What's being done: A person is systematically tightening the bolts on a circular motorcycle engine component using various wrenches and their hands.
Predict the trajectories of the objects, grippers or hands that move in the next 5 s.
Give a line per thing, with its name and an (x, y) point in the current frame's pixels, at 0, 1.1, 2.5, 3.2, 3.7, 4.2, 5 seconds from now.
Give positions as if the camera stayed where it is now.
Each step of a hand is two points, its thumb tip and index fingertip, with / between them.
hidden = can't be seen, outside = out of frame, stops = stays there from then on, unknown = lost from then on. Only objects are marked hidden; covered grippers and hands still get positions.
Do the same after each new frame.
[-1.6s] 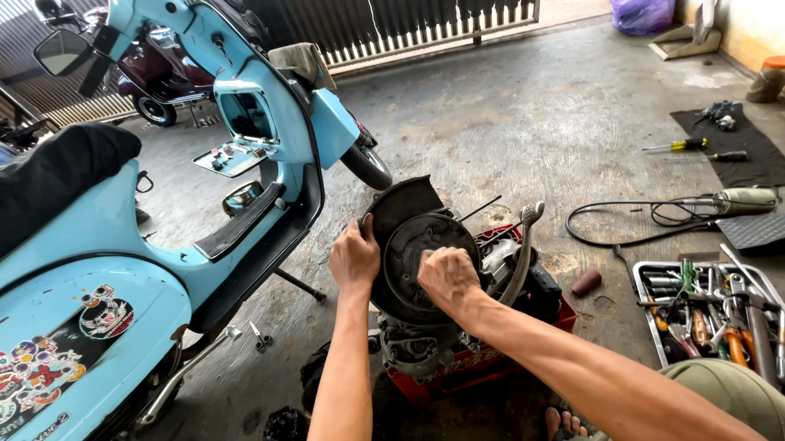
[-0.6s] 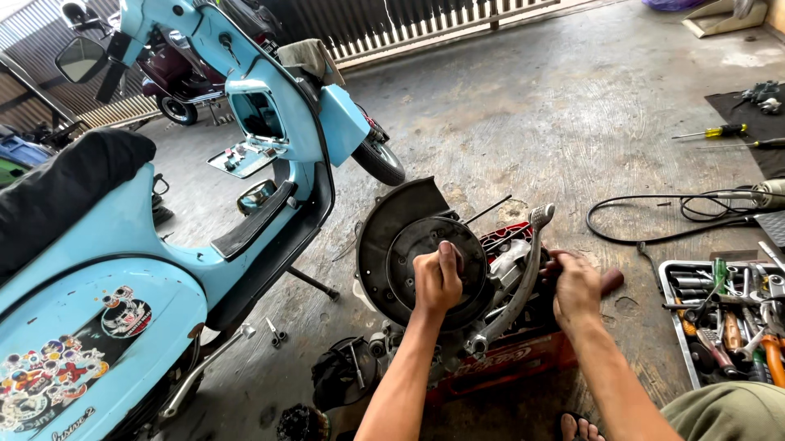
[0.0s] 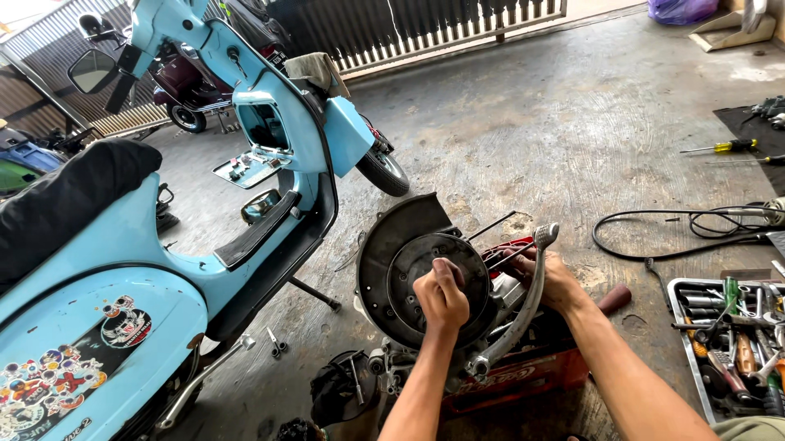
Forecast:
left hand: (430, 263)/(461, 285) (452, 275)/(472, 277) (440, 264)/(466, 287) (467, 270)/(473, 271) (438, 288)/(459, 286) (453, 285)/(454, 273) (462, 270)/(468, 272)
right hand: (505, 253)/(504, 250) (484, 264)/(480, 259) (477, 254)/(467, 261) (479, 256)/(469, 267) stops

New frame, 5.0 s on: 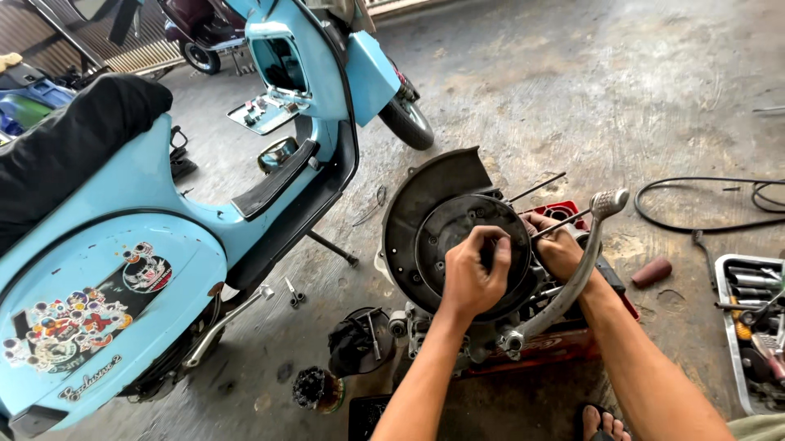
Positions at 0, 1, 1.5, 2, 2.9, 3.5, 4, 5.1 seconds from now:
left hand: (503, 237)/(509, 239) (367, 188)/(366, 178) (372, 199)/(393, 210) (373, 199)/(394, 216) (374, 200)/(392, 211) (370, 202)/(393, 204) (484, 262)/(495, 243) (394, 243)/(439, 227)
right hand: (517, 221)/(502, 232) (475, 231)/(454, 263) (446, 239)/(471, 267) (463, 234)/(474, 265) (474, 249)/(466, 270) (451, 242)/(463, 265) (572, 229)/(564, 212) (476, 240)/(462, 250)

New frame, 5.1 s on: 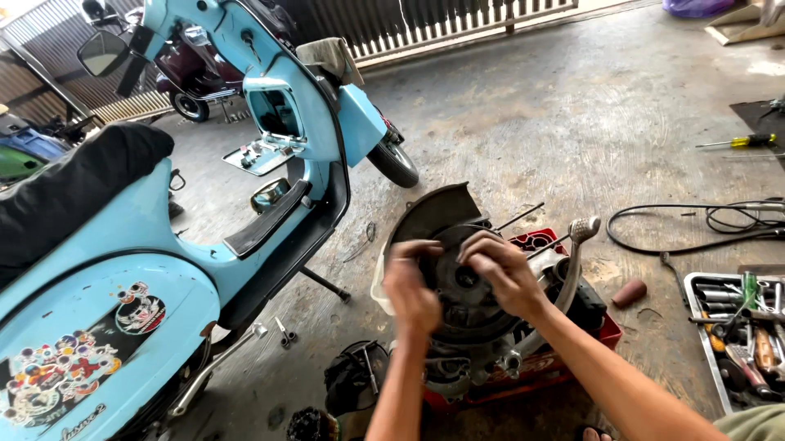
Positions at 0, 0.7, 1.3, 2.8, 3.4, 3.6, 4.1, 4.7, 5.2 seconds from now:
left hand: (400, 261)/(438, 246) (358, 243)/(389, 235) (363, 241)/(387, 236) (472, 265)/(485, 270) (492, 276)/(501, 263) (513, 280)/(514, 277) (459, 266)/(494, 285) (488, 290)/(500, 277) (451, 283)/(484, 276)
right hand: (472, 255)/(460, 266) (465, 255)/(465, 289) (438, 269)/(454, 299) (652, 259)/(654, 253) (502, 261)/(497, 263) (505, 249)/(500, 253) (514, 246)/(506, 256) (515, 242)/(507, 247) (483, 298)/(506, 315)

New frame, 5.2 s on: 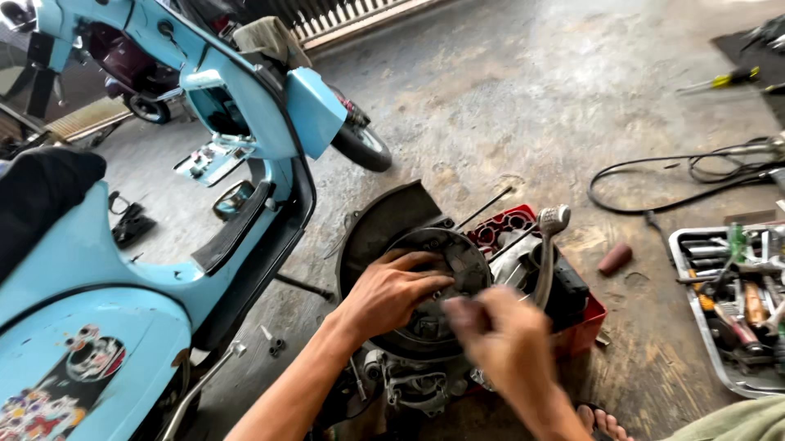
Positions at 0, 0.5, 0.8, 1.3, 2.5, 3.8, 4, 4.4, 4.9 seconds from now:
dark round metal flywheel: (435, 283) (428, 286) (425, 290) (422, 289) (425, 289) (416, 293) (404, 303) (406, 305) (409, 298)
left hand: (417, 293)/(452, 280) (430, 295)/(441, 280) (430, 299)/(438, 283) (428, 293)/(433, 285) (437, 298)/(433, 290) (433, 306)/(439, 281) (412, 304)/(416, 270) (339, 270)/(320, 244) (326, 268)/(341, 259)
right hand: (450, 311)/(477, 327) (445, 296)/(449, 297) (446, 297)/(450, 295) (445, 300)/(447, 296) (428, 310)/(445, 297) (432, 295)/(431, 287) (417, 295)/(418, 287) (407, 286)/(413, 323) (397, 298)/(432, 317)

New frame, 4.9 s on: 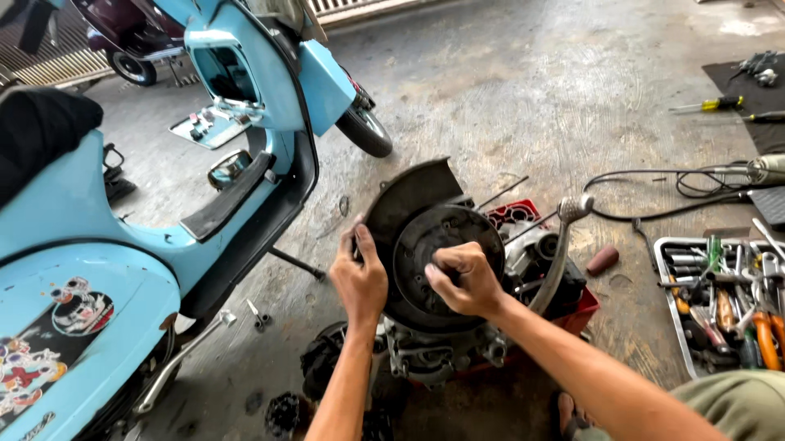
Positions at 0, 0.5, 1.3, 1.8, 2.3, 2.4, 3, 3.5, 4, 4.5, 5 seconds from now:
dark round metal flywheel: (449, 260) (448, 257) (450, 275) (443, 275) (451, 276) stops
left hand: (359, 228)/(369, 223) (362, 231)/(366, 219) (385, 293)/(402, 256) (441, 260)/(465, 274) (478, 272)/(475, 272) (477, 289)/(479, 261) (449, 284)/(468, 266) (464, 277)/(465, 257) (466, 273)/(458, 261) (479, 259)/(476, 259) (475, 249)/(473, 279)
right hand: (425, 265)/(458, 286) (429, 268)/(455, 288) (506, 233)/(485, 244) (587, 242)/(553, 239) (579, 262)/(563, 252) (537, 263)/(529, 258) (491, 230)/(482, 231) (475, 245)/(463, 252) (472, 246)/(456, 239) (479, 235)/(470, 231) (487, 229)/(485, 239)

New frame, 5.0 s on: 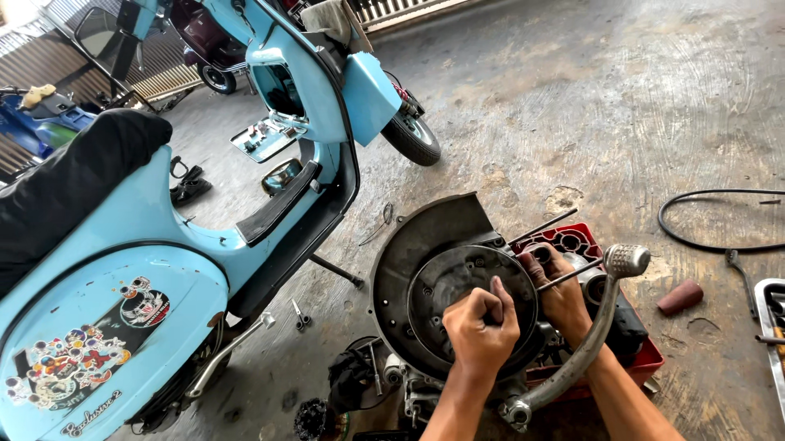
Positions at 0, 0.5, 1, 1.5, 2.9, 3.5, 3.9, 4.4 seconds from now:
left hand: (503, 283)/(497, 318) (529, 308)/(505, 329) (518, 303)/(510, 306) (507, 311)/(509, 312) (506, 298)/(490, 339) (494, 302)/(498, 302) (490, 286)/(496, 306) (503, 292)/(493, 335)
right hand: (525, 256)/(523, 266) (536, 254)/(520, 257) (527, 259)/(524, 263) (520, 266)/(520, 247) (513, 276)/(500, 265) (515, 270)/(515, 281) (517, 271)/(506, 276) (519, 275)/(509, 270)

